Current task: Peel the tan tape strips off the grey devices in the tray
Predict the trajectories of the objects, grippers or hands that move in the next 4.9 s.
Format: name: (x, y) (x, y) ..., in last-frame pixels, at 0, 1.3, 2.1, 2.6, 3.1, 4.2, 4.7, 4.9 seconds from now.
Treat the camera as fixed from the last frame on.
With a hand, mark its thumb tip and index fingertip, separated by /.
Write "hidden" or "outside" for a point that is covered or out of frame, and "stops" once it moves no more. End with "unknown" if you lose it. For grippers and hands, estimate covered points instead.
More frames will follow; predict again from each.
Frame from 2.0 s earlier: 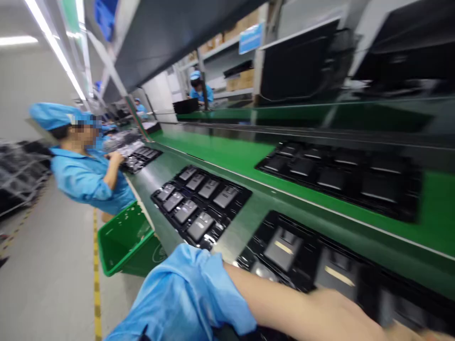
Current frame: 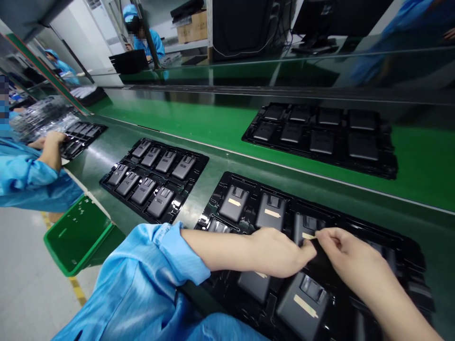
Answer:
left hand: (289, 255)/(306, 240) (266, 237)/(275, 225) (268, 235)/(273, 227) (267, 236)/(272, 229) (266, 230)/(272, 223) (265, 230)/(275, 227) stops
right hand: (318, 233)/(318, 241) (286, 219)/(279, 219) (285, 214)/(275, 219) (280, 214)/(272, 218) (289, 216)/(276, 215) (299, 232)/(288, 225) (291, 219)/(281, 217) (289, 220)/(281, 213)

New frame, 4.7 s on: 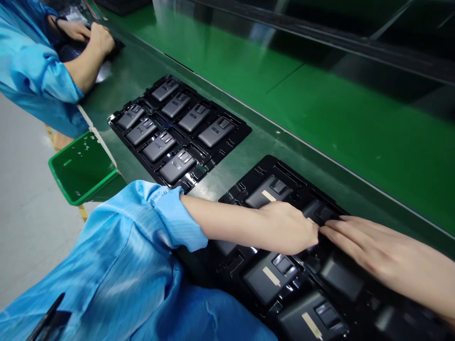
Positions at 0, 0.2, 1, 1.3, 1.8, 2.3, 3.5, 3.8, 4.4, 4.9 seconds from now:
tan tape strip: (313, 224) (313, 224) hidden hidden hidden (310, 212) hidden hidden hidden hidden
left hand: (294, 233)/(302, 233) (293, 232)/(303, 234) (321, 228)/(306, 218) (319, 228)/(307, 216) (312, 214)/(301, 211) (292, 203)/(299, 214) (75, 114)/(74, 111) (252, 198)/(254, 193) (269, 194)/(265, 193) (273, 197)/(268, 194)
right hand: (341, 238)/(317, 226) (332, 236)/(318, 222) (286, 273)/(300, 238) (268, 253)/(283, 228) (251, 238)/(270, 217) (251, 237)/(270, 215) unknown

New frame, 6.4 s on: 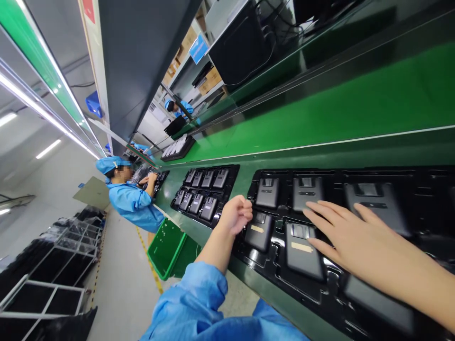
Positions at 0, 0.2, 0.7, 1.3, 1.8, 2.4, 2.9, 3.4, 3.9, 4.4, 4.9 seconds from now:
left hand: (247, 204)/(241, 204) (253, 223)/(251, 223) (262, 231)/(257, 229) (264, 231)/(259, 230) (261, 230)/(256, 233) (259, 230)/(256, 233) (260, 231)/(257, 235) (260, 227)/(255, 232) (257, 228)/(257, 231) (258, 229)/(261, 229) (262, 229)/(263, 232)
right hand: (314, 234)/(302, 213) (295, 252)/(285, 229) (267, 281)/(259, 251) (268, 275)/(258, 250) (267, 277)/(257, 251) (268, 278)/(257, 252) (264, 277)/(257, 252) (266, 276)/(257, 252) (266, 278)/(257, 251) (271, 276)/(257, 251) (274, 278)/(259, 252)

